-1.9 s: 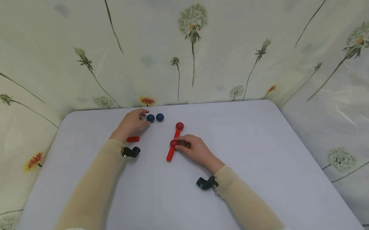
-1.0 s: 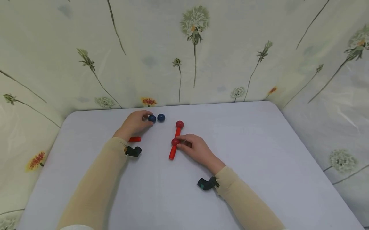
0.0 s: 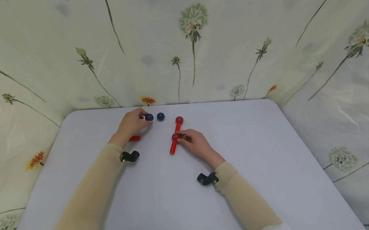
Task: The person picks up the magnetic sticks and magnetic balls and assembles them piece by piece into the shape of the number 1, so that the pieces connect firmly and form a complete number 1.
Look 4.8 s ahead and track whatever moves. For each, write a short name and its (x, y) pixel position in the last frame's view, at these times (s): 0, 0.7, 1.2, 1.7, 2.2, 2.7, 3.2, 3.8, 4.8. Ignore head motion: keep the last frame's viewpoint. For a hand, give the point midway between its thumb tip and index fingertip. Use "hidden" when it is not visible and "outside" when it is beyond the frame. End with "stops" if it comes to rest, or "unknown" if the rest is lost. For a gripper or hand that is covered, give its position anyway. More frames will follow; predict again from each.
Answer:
blue magnetic ball: (149, 118) (158, 139) (161, 150) (162, 155) (165, 158) (167, 158) stops
left hand: (158, 119) (167, 137) (170, 148) (171, 154) (174, 157) stops

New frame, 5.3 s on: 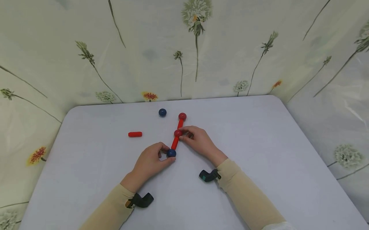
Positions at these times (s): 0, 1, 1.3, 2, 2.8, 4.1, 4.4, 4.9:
short red magnetic stick: (135, 134) (135, 134) (135, 134) (135, 134) (140, 138) (149, 148) (151, 150) (157, 154)
left hand: (179, 153) (148, 134) (145, 133) (145, 134) (150, 138) (159, 148) (161, 151) (166, 155)

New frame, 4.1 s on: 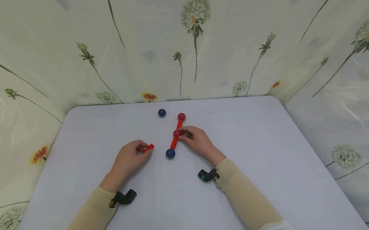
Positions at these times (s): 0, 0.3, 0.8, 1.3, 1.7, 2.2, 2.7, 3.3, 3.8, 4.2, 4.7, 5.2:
short red magnetic stick: (148, 148) (150, 150) (156, 154) (158, 156) (159, 156) (164, 157) (164, 157) stops
left hand: (159, 148) (160, 151) (165, 155) (167, 156) (168, 156) (172, 158) (172, 158) (172, 157) (172, 157) (173, 157) stops

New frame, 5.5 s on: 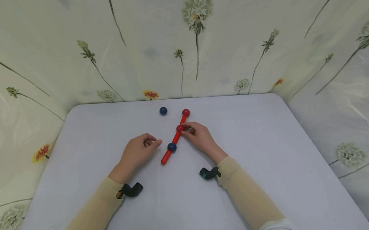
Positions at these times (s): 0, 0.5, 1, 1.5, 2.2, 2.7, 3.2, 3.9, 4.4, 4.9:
blue magnetic ball: (163, 111) (163, 111) (163, 111) (163, 111) (164, 111) (162, 111) (161, 118) (155, 126) (150, 137) (152, 150)
left hand: (167, 141) (159, 123) (162, 116) (169, 113) (173, 111) (172, 111) (170, 116) (164, 125) (159, 136) (162, 148)

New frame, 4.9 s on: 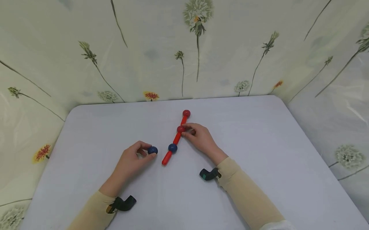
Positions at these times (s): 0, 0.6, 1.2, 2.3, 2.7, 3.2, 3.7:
blue magnetic ball: (153, 151) (152, 157) (157, 167) (162, 170) (164, 171) (169, 173) (170, 174)
chain of red magnetic balls and sticks: (181, 130) (181, 129) (181, 130) (180, 130) (179, 130) (174, 129) (170, 130)
left hand: (162, 149) (162, 154) (165, 166) (170, 169) (173, 171) (177, 173) (178, 173)
right hand: (190, 130) (190, 130) (190, 130) (190, 130) (189, 130) (183, 129) (180, 129)

